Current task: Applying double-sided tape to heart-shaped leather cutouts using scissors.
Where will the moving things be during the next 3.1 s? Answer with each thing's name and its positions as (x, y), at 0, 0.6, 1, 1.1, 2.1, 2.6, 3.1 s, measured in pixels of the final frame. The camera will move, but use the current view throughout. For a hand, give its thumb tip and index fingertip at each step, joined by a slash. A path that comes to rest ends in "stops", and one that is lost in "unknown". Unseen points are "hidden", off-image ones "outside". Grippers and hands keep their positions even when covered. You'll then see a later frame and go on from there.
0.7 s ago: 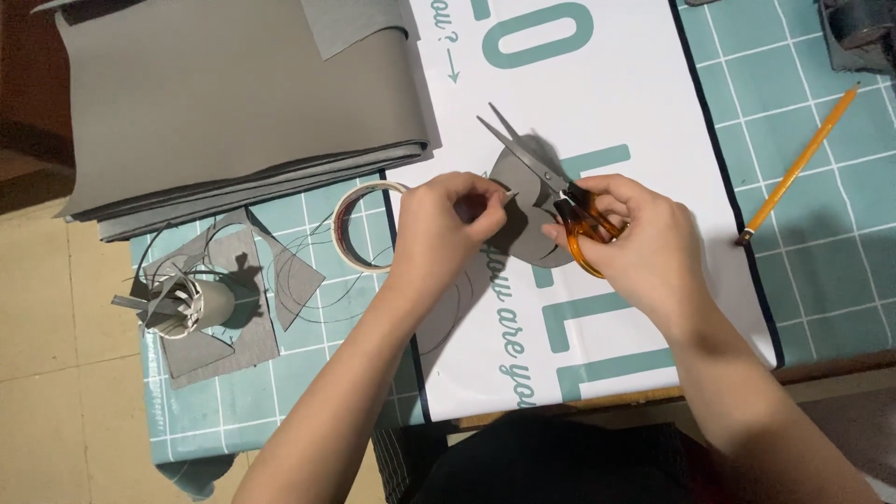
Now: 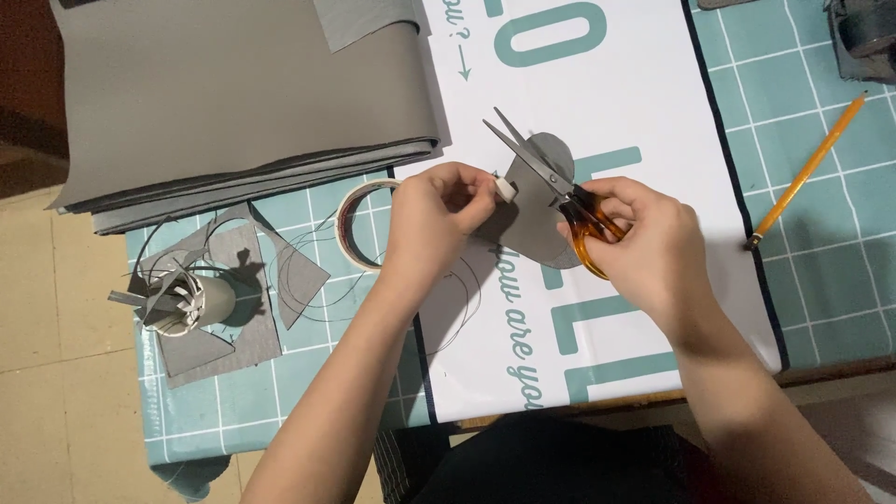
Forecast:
orange-handled scissors: (563, 193) (587, 199) (614, 189) (615, 189) (578, 286) (567, 294) (570, 289)
small piece of white double-sided tape: (504, 189) (531, 219) (543, 202) (549, 204) (520, 194) (524, 200) (524, 200)
left hand: (495, 192)/(494, 192) (504, 221)/(518, 219) (524, 209)/(536, 201) (533, 218)/(538, 203) (508, 203)/(512, 200) (510, 208)/(516, 204) (512, 209)/(518, 205)
right hand: (577, 238)/(583, 195) (553, 240)/(575, 204) (560, 228)/(582, 195) (562, 226)/(582, 197) (546, 340)/(551, 299) (542, 343)/(544, 306) (544, 334)/(545, 305)

